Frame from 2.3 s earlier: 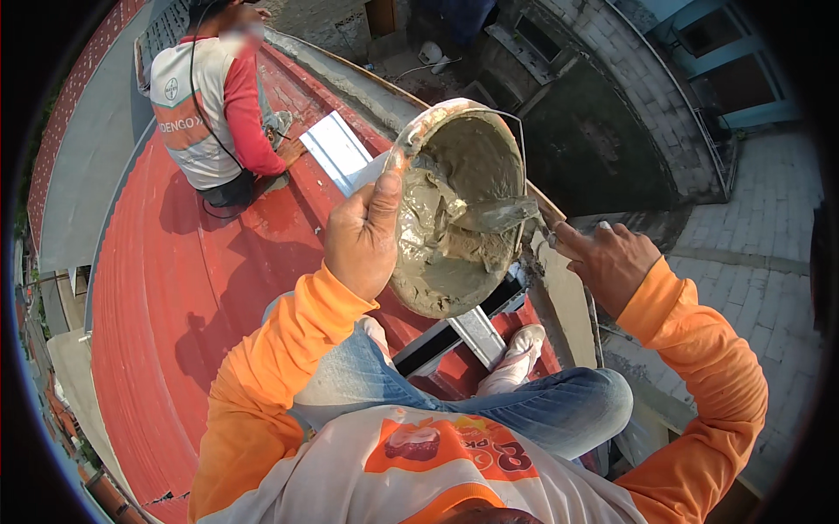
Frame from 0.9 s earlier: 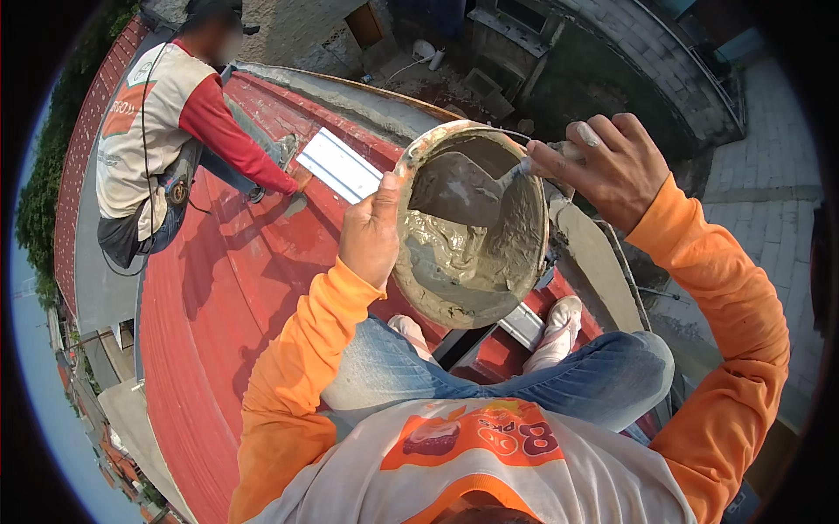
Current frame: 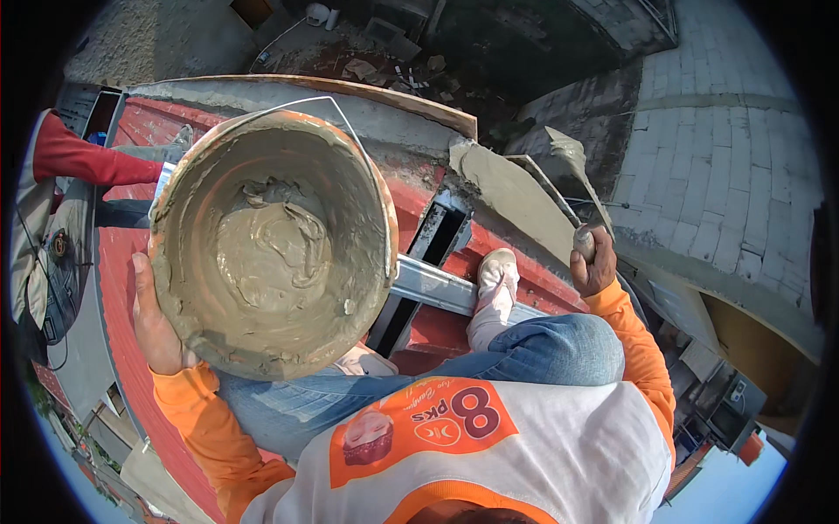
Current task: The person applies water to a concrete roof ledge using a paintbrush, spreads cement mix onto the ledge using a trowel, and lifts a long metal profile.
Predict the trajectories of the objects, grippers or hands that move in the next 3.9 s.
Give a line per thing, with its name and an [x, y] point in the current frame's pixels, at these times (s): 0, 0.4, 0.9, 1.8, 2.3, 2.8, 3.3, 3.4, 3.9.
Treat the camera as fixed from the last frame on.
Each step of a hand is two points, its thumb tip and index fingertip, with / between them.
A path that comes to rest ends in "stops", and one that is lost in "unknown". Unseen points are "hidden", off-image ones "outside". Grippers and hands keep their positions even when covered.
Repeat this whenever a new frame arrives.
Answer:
orange bucket of cement mix: [273, 245] [270, 245] [268, 249] [271, 246] [266, 251] [257, 262] [244, 270] [246, 273] [264, 248]
trowel with wooden handle: [581, 177] [527, 176] [492, 160] [521, 178] [537, 188] [354, 270] [335, 293] [342, 286] [555, 183]
left hand: [138, 255]/[174, 224] [133, 266]/[162, 229] [134, 271]/[161, 241] [130, 268]/[157, 238] [131, 262]/[163, 234] [146, 242]/[183, 229] [155, 245]/[203, 262] [160, 249]/[206, 260] [131, 252]/[164, 225]
right hand: [566, 252]/[583, 227] [540, 244]/[551, 222] [535, 181]/[532, 175] [568, 198]/[560, 196] [600, 235]/[602, 221] [443, 245]/[434, 200] [378, 262]/[414, 285] [388, 261]/[414, 297] [562, 215]/[543, 230]

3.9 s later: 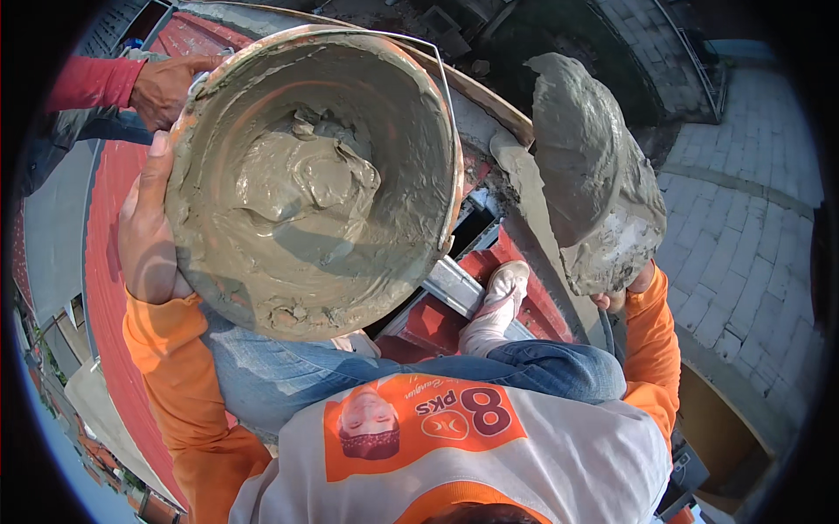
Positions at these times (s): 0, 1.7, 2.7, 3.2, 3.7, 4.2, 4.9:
trowel with wooden handle: [606, 216] [568, 196] [552, 189] [549, 176] [582, 185] [328, 156] [214, 285]
right hand: [604, 247]/[581, 256] [607, 226]/[604, 203] [590, 215]/[588, 201] [579, 193]/[586, 186] [633, 233]/[636, 212] [393, 117]/[393, 79] [469, 140]/[420, 142]

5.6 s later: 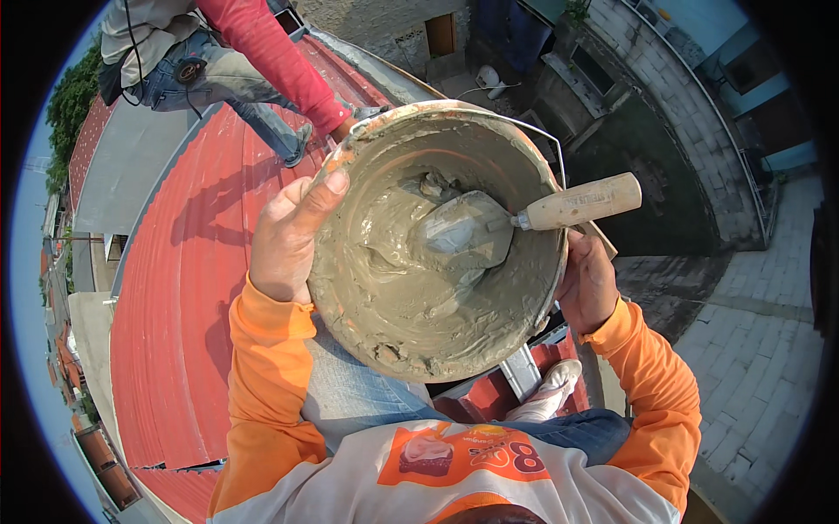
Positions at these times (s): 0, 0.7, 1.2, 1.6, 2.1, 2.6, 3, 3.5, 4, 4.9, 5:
orange bucket of cement mix: [437, 242] [254, 252] [284, 326] [282, 331] [281, 324] [281, 326] [280, 327] [279, 329] [284, 330] [288, 324] [288, 324]
left hand: [333, 169]/[350, 183] [184, 243]/[199, 234] [249, 331]/[250, 328] [240, 325]/[242, 323] [244, 322]/[245, 320] unknown
right hand: [576, 231]/[532, 225] [315, 181]/[311, 193] [322, 293]/[320, 301] [482, 287]/[484, 284] [628, 254]/[628, 250] stops

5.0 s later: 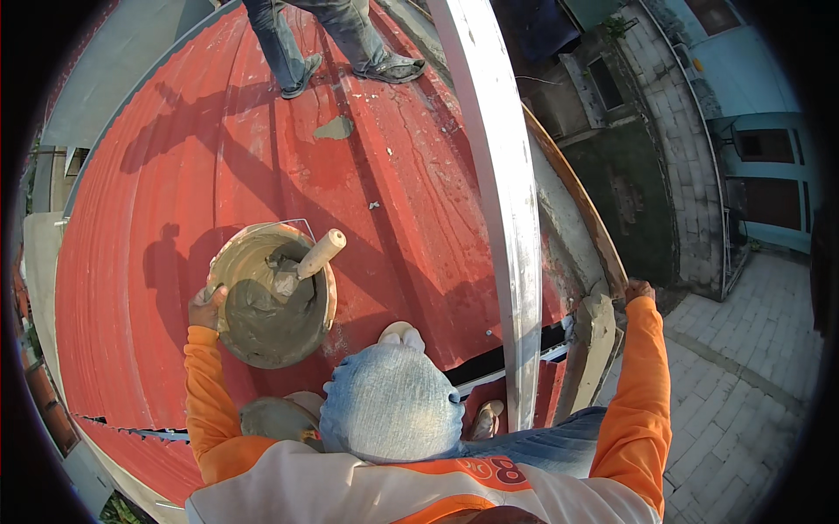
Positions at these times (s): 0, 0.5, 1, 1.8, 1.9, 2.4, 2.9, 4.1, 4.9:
long silver metal profile: [506, 177] [506, 177] [506, 177] [506, 177] [506, 177] [506, 177] [506, 177] [699, 187] [721, 179]
left hand: [222, 288]/[223, 283] [223, 285]/[222, 280] [222, 287]/[212, 300] [225, 287]/[225, 284] [221, 288]/[221, 285] [222, 286]/[223, 284] [219, 288]/[217, 290] stops
right hand: [628, 289]/[626, 287] [629, 288]/[627, 284] [622, 287]/[622, 287] [630, 274]/[629, 282] [638, 260]/[639, 271] [729, 200]/[699, 185] [760, 236]/[718, 202] [733, 215]/[700, 214] [749, 199]/[722, 200]

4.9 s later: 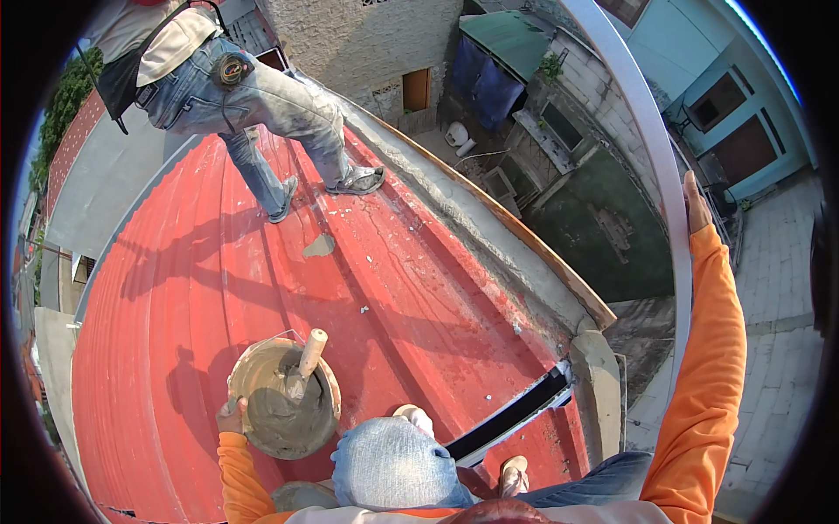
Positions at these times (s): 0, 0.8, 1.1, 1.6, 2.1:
long silver metal profile: [666, 170] [669, 179] [695, 198] [686, 191] [520, 205]
right hand: [690, 174]/[669, 190] [695, 242]/[684, 216] [693, 323]/[708, 265] [698, 465]/[689, 405] [661, 496]/[613, 465]

